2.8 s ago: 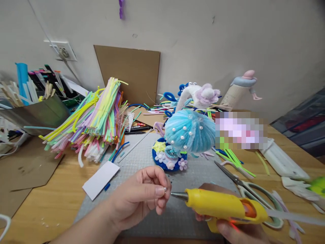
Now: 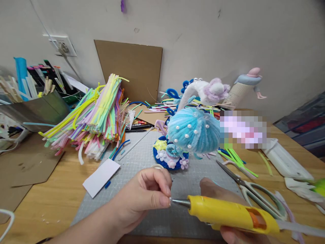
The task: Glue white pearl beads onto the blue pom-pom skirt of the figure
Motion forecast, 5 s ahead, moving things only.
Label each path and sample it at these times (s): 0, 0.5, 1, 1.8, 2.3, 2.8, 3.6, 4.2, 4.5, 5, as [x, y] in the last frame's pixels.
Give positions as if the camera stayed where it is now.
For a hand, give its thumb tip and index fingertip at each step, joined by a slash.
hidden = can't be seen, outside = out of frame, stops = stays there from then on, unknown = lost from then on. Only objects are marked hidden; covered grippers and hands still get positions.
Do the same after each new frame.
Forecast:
yellow hot glue gun: hidden [231, 214] [231, 214] [230, 213] [229, 212] [216, 208] [205, 204] [216, 212] stops
blue pipe-cleaner figure with base: [187, 133] [187, 133] [187, 133] [187, 133] [187, 133] [187, 133] [187, 133] [187, 133] [193, 135] [194, 135]
white pearl bead: [170, 199] [170, 198] [170, 198] [170, 198] [169, 197] [170, 198] [153, 174] [203, 168] [217, 154] [205, 149]
left hand: [174, 204]/[167, 198] [174, 203]/[167, 196] [173, 206]/[167, 198] [173, 203]/[167, 196] [173, 204]/[166, 196] [174, 201]/[166, 196] [152, 174]/[147, 175] [201, 166]/[192, 165] [216, 150]/[212, 154] [199, 148]/[203, 149]

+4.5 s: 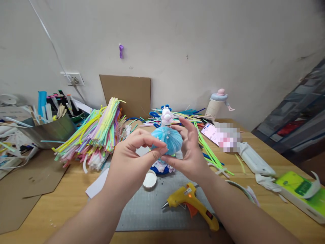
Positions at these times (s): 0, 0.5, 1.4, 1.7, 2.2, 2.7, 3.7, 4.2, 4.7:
yellow hot glue gun: [188, 197] [188, 197] [188, 197] [188, 197] [188, 197] [188, 197] [187, 197] [188, 191] [190, 183]
left hand: [166, 146]/[164, 149] [164, 148]/[164, 148] [162, 148]/[165, 149] [163, 148]/[166, 150] [161, 147]/[162, 150] [161, 148]/[163, 151] [136, 158]/[138, 163] [145, 179]/[151, 180] [149, 183]/[151, 189]
right hand: [160, 158]/[179, 118] [162, 156]/[182, 121] [161, 156]/[181, 122] [161, 156]/[181, 123] [160, 156]/[180, 122] [161, 156]/[181, 123] [196, 214]/[191, 205] unknown

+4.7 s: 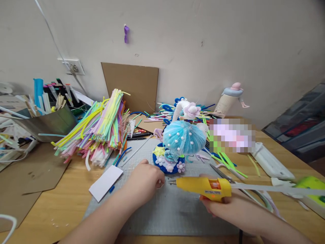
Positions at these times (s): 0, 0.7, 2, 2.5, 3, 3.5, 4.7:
yellow hot glue gun: [207, 188] [209, 182] hidden hidden [214, 201] [216, 202] hidden
white pearl bead: hidden [160, 174] [169, 181] [170, 183] [171, 186] stops
left hand: [157, 183]/[160, 190] [161, 175]/[158, 173] [171, 182]/[169, 180] [171, 184]/[169, 182] [173, 188]/[169, 187] stops
right hand: [202, 198]/[209, 210] [197, 193]/[195, 193] unknown

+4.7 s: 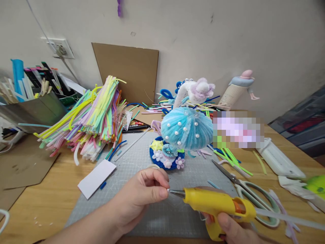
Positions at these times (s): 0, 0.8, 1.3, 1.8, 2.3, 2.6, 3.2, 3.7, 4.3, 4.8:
yellow hot glue gun: hidden [219, 206] [220, 201] [221, 196] [210, 204] [217, 214] stops
white pearl bead: [168, 190] [168, 190] [167, 189] [162, 181] [155, 172] [149, 165] [184, 165] [185, 162] [184, 156] [187, 157]
left hand: [171, 194]/[164, 191] [171, 195]/[165, 190] [170, 193]/[164, 190] [165, 183]/[160, 181] [157, 172]/[153, 169] [152, 168]/[148, 162] [184, 169]/[183, 172] [176, 160]/[188, 167] [173, 157]/[185, 159] [176, 157]/[189, 159]

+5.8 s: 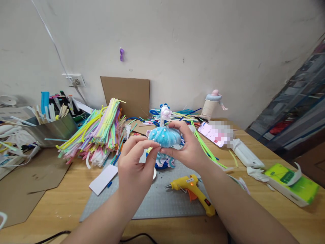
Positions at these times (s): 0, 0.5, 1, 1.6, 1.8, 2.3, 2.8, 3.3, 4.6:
small round white bead lid: [152, 174] [152, 174] [152, 174] [152, 174] [152, 174] [152, 174] [149, 175] [150, 175] [150, 180]
left hand: [155, 147]/[159, 146] [156, 148]/[159, 147] [156, 148]/[159, 147] [140, 154]/[142, 148] [145, 158]/[146, 151] [146, 162]/[148, 159] [149, 173]/[153, 168] [148, 184]/[154, 169] [150, 181]/[154, 185]
right hand: [158, 150]/[167, 129] [157, 151]/[166, 130] [157, 151]/[166, 129] [162, 151]/[168, 118] [181, 151]/[190, 117] [191, 183]/[196, 188] [191, 189]/[200, 195] stops

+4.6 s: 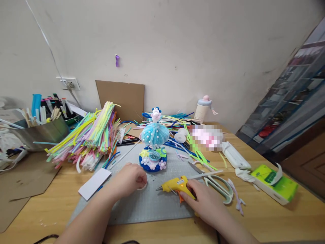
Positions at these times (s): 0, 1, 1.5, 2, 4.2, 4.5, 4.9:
yellow hot glue gun: [181, 187] [181, 188] [181, 188] [181, 188] [189, 174] [180, 174] [183, 173]
left hand: [142, 184]/[145, 188] [136, 154]/[137, 154] unknown
right hand: [181, 190]/[188, 195] [167, 144]/[164, 146] [170, 149]/[166, 149] [180, 156]/[178, 151] [188, 182]/[180, 189] [182, 181]/[172, 189] [183, 174]/[175, 182]

